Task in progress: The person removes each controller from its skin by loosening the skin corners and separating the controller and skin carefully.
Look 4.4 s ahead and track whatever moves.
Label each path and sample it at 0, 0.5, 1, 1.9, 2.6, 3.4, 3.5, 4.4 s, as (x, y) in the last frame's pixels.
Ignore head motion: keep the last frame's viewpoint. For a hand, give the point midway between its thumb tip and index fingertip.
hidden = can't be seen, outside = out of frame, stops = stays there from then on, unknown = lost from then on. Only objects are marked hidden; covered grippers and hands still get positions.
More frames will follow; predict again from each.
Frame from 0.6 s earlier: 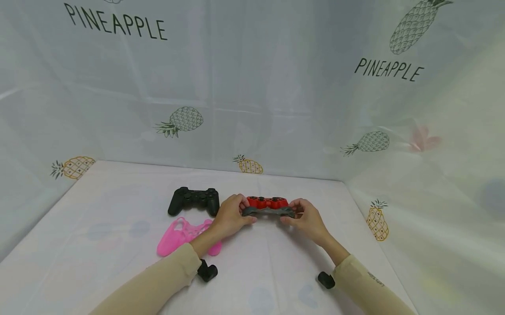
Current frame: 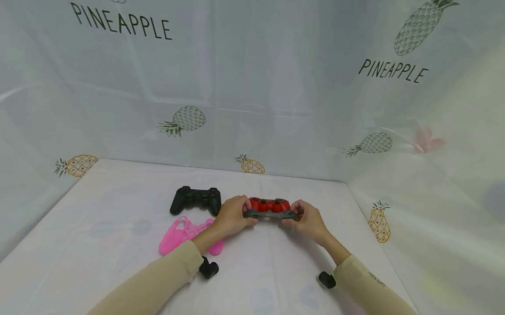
left hand: (254, 219) (255, 223) (257, 224) (257, 224) (258, 221) (256, 223) (256, 223) (254, 208)

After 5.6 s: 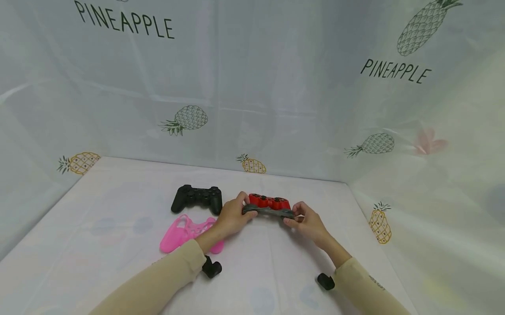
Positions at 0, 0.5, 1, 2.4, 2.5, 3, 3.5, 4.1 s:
gray silicone controller skin: (269, 211) (269, 211) (269, 211) (272, 219) (271, 221) (271, 223) (266, 226) (261, 234)
left hand: (254, 210) (254, 211) (254, 212) (256, 221) (257, 222) (258, 229) (254, 232) (248, 240)
right hand: (291, 220) (291, 219) (290, 219) (291, 226) (291, 226) (290, 228) (286, 234) (282, 238)

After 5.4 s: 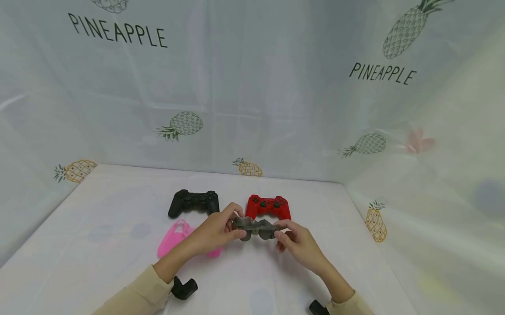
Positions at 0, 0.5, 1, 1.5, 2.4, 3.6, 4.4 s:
gray silicone controller skin: (256, 228) (259, 230) (256, 241) (256, 245) (257, 248) (253, 236) (256, 229)
left hand: (245, 231) (249, 230) (245, 232) (247, 236) (245, 239) (244, 221) (235, 227)
right hand: (275, 235) (273, 233) (272, 244) (275, 247) (278, 245) (268, 234) (276, 234)

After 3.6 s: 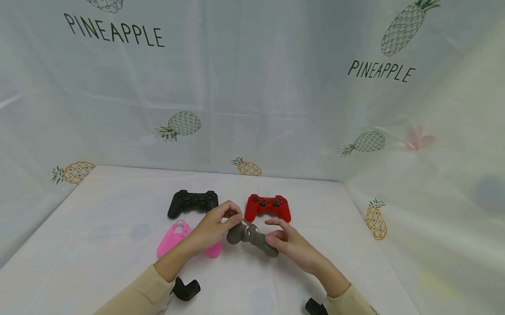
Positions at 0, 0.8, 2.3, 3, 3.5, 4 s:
gray silicone controller skin: (252, 235) (255, 228) (255, 222) (263, 232) (273, 232) (281, 236)
left hand: (243, 221) (235, 227) (235, 218) (246, 231) (255, 232) (267, 238)
right hand: (268, 234) (276, 234) (280, 231) (285, 233) (297, 236) (303, 239)

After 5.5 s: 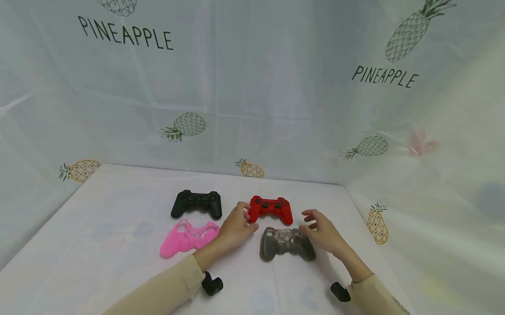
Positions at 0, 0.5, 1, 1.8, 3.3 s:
red game controller: (270, 207) (270, 207) (270, 207) (279, 208) (282, 209)
left hand: (255, 219) (253, 211) (255, 211) (265, 214) (263, 214)
right hand: (304, 224) (293, 213) (287, 213) (297, 214) (303, 218)

